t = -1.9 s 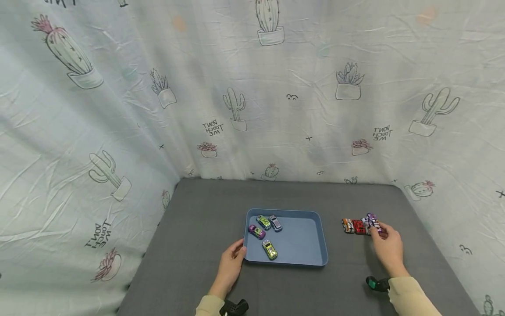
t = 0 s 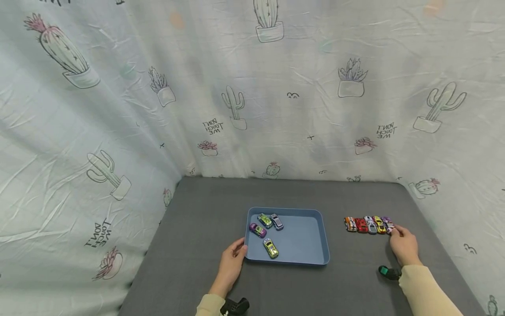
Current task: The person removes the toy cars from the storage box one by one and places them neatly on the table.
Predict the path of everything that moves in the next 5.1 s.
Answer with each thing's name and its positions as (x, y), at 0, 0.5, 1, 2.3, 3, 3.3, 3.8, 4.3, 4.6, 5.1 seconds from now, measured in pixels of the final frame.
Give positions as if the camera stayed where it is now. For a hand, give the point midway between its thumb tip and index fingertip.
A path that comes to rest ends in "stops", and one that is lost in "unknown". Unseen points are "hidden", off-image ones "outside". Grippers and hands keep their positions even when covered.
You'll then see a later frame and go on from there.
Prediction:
yellow and silver toy car: (271, 248) (271, 248) (271, 248) (271, 248) (271, 248) (269, 248) (273, 246) (275, 246) (275, 244) (282, 236)
right hand: (399, 229) (399, 229) (403, 233) (294, 233) (271, 242) (269, 246) (270, 247) (271, 249) (273, 248) (280, 239)

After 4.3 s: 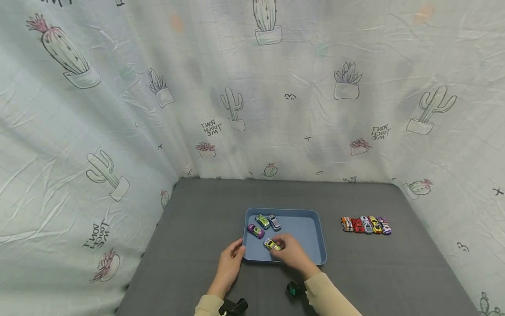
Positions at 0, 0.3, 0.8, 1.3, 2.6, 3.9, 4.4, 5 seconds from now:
yellow and silver toy car: (273, 246) (274, 245) (280, 236) (318, 225) (354, 240) (353, 240) (353, 240) hidden
right hand: (270, 250) (271, 248) (278, 239) (317, 227) (354, 242) (355, 244) (354, 240) (333, 225)

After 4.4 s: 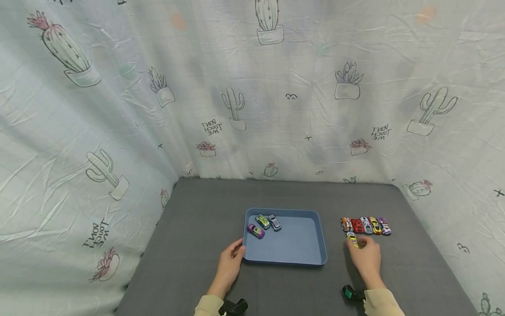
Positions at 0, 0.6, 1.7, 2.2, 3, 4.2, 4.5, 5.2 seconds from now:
silver and black toy car: (275, 222) (275, 222) (275, 222) (274, 221) (274, 222) (278, 221) (283, 220) (315, 226)
right hand: (354, 241) (333, 226) (280, 224) (273, 225) (274, 228) (279, 227) (284, 226) (316, 231)

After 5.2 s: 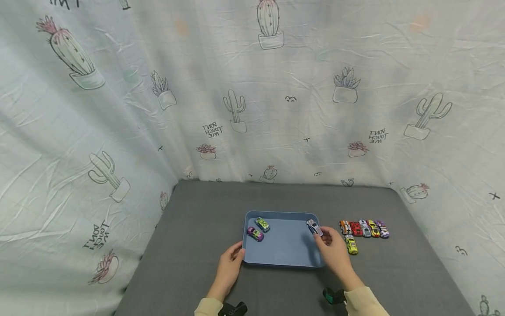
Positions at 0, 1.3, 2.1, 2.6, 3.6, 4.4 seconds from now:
silver and black toy car: (314, 228) (363, 241) (362, 244) stops
right hand: (316, 234) (366, 247) (368, 251) (368, 254) (366, 254) (331, 230)

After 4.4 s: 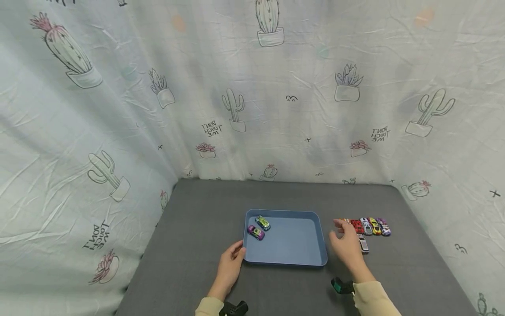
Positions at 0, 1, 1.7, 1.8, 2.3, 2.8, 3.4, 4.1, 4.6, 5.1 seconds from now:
lime green toy car: (263, 223) (263, 223) (263, 223) (263, 222) (264, 222) (264, 223) (267, 225) (286, 227) (308, 225) (337, 228)
right hand: (332, 228) (273, 225) (266, 226) (266, 226) (265, 228) (265, 227) (268, 229) (285, 229) (309, 228) (339, 232)

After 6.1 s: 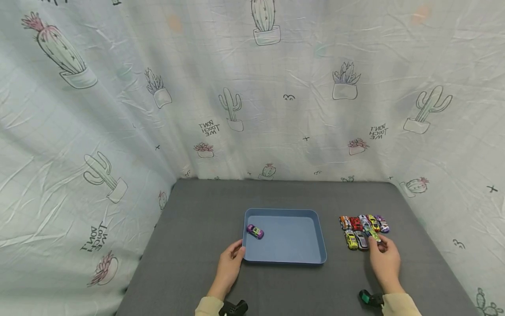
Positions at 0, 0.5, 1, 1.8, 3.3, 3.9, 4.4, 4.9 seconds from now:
right hand: (377, 239) (380, 242) (378, 244) (379, 246) (386, 244) (362, 224) (325, 220) (294, 224)

